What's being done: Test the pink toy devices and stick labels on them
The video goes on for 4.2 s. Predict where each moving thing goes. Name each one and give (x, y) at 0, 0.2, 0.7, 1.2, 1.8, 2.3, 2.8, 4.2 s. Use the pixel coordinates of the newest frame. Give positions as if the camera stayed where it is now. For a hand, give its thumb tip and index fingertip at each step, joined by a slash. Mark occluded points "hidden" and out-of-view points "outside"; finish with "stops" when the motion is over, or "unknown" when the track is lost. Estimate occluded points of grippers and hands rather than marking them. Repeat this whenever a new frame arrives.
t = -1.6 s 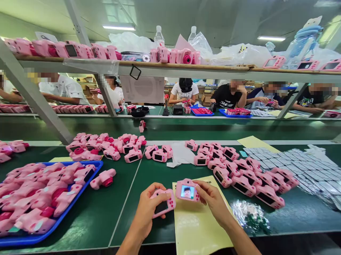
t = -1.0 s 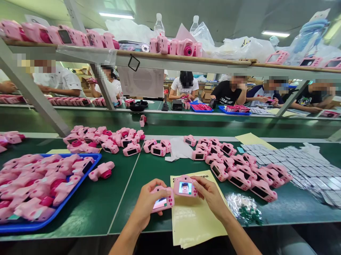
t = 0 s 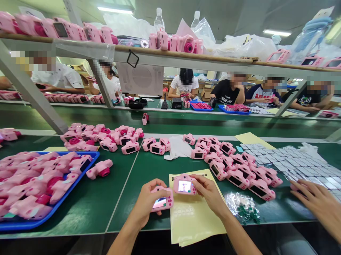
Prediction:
pink toy camera: (161, 200) (162, 199) (162, 196) (168, 201) (168, 201) (171, 203) (172, 203) (172, 200)
pink toy camera: (185, 185) (185, 184) (183, 167) (181, 164) stops
left hand: (171, 192)/(166, 189) (172, 191)/(167, 189) (168, 187)/(165, 186) (176, 214)/(169, 190) (177, 212)/(171, 189) (179, 213)/(177, 189) (180, 212)/(179, 189) (176, 189)/(177, 188)
right hand: (192, 180)/(188, 178) (192, 180)/(188, 177) (191, 170)/(187, 165) (181, 176)/(180, 178) (181, 177)/(180, 180) (176, 190)/(174, 194) (178, 193)/(174, 197) (182, 206)/(178, 206)

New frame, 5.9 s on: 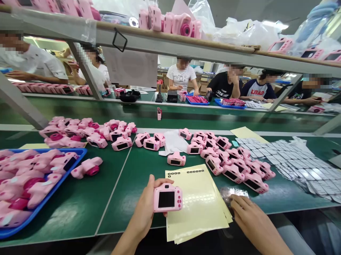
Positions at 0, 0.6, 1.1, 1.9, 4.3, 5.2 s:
pink toy camera: (167, 198) (182, 199) (194, 199) (283, 170) (284, 175) (284, 175)
pink toy camera: (176, 159) (176, 159) (176, 159) (176, 154) hidden (182, 201)
left hand: (156, 175)/(171, 184) (168, 173)/(185, 186) (179, 172)/(190, 186) (180, 161)/(181, 149) unknown
right hand: (239, 208)/(230, 205) (199, 194)/(190, 191) (203, 197)/(194, 193) (284, 176)/(285, 174) (189, 163)/(189, 164) (185, 191)/(184, 194)

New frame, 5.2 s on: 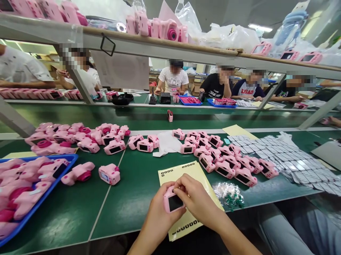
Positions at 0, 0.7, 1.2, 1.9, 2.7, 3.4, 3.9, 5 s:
pink toy camera: (174, 200) (174, 200) (174, 199) (171, 198) (167, 155) stops
pink toy camera: (109, 174) (109, 174) (109, 174) (109, 174) (108, 174) (163, 192) (170, 198) (184, 196)
pink toy camera: (145, 146) (145, 146) (145, 146) (145, 146) (145, 146) (145, 146) (145, 146) (141, 179)
left hand: (185, 206)/(179, 187) (185, 204)/(178, 184) (173, 186)/(176, 185) (172, 185)/(174, 184) (120, 172)/(109, 161) (174, 207)/(165, 172) (181, 209)/(176, 185) (143, 169)/(145, 168)
right hand: (177, 190)/(176, 193) (180, 192)/(176, 194) (186, 191)/(183, 185) (186, 207)/(177, 201) (173, 156)/(170, 151) (168, 187)/(164, 180) (178, 192)/(176, 187) (190, 187)/(189, 186)

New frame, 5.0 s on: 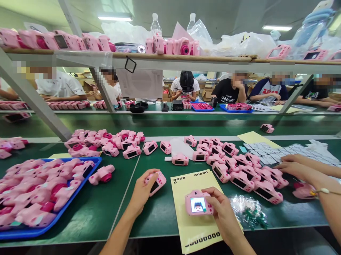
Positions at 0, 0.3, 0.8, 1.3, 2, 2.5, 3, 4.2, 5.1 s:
pink toy camera: (199, 204) (200, 202) (198, 200) (197, 201) (197, 198) (193, 188) (193, 182) stops
pink toy camera: (156, 183) (166, 201) (173, 214) (170, 214) (169, 211) (170, 208) (176, 208) (187, 214) (189, 214)
left hand: (158, 173)/(160, 172) (169, 187)/(172, 186) (180, 198)/(181, 199) (179, 200)/(179, 200) (176, 196)/(177, 197) (182, 222)/(175, 195) (184, 218)/(181, 194) (193, 227)/(190, 201) (195, 221)/(195, 197)
right hand: (204, 195)/(203, 194) (206, 193)/(204, 192) (204, 193)/(202, 190) (203, 193)/(201, 190) (202, 191)/(201, 189) (199, 187)/(198, 183) (188, 216)/(182, 214) (208, 171)/(205, 173) (194, 202)/(191, 205)

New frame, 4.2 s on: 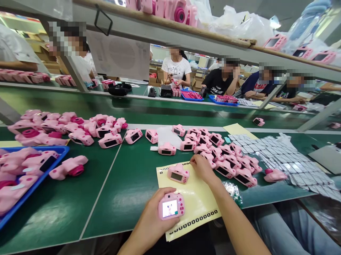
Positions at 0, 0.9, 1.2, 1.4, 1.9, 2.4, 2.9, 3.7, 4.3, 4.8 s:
pink toy camera: (178, 174) (178, 174) (178, 174) (178, 174) (178, 174) (178, 174) (178, 174) (169, 210) stops
pink toy camera: (171, 207) (173, 207) (173, 208) (172, 207) (171, 208) (169, 209) (164, 198) (151, 169) stops
left hand: (177, 219)/(175, 194) (179, 213)/(181, 190) (179, 214)/(182, 192) (174, 212)/(180, 190) (183, 213)/(178, 193) (169, 196)/(175, 190) (163, 185)/(167, 184) (177, 222)/(177, 193) (174, 225)/(170, 197) (175, 219)/(174, 193)
right hand: (193, 162)/(191, 164) (179, 195)/(176, 198) (179, 197)/(176, 201) (181, 204)/(173, 202) (180, 196)/(174, 194) (178, 199)/(172, 197) (181, 190)/(177, 182) (176, 195)/(172, 195) (164, 173)/(164, 175) (173, 196)/(171, 199)

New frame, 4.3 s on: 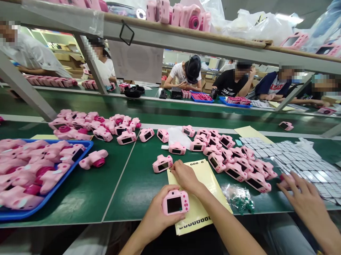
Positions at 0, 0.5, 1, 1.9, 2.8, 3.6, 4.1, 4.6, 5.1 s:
pink toy camera: (176, 203) (178, 202) (181, 204) (182, 203) (187, 160) (188, 157) stops
pink toy camera: (163, 164) (163, 164) (163, 164) (163, 164) (162, 164) (176, 164) stops
pink toy camera: (163, 135) (163, 135) (163, 135) (163, 135) (163, 135) (163, 135) (163, 135) (163, 136) (174, 150)
left hand: (184, 217)/(180, 191) (185, 212)/(184, 188) (186, 212)/(188, 189) (191, 212)/(184, 187) (162, 167)/(157, 157) (170, 161)/(171, 156) (155, 149)/(159, 144) (168, 138)/(167, 129) (167, 149)/(164, 132)
right hand: (174, 169)/(174, 171) (183, 190)/(181, 193) (186, 191)/(184, 194) (191, 196)/(186, 187) (193, 161)/(191, 157) (195, 153)/(192, 148) (179, 146)/(175, 141) (189, 146)/(186, 145) (180, 146)/(180, 143)

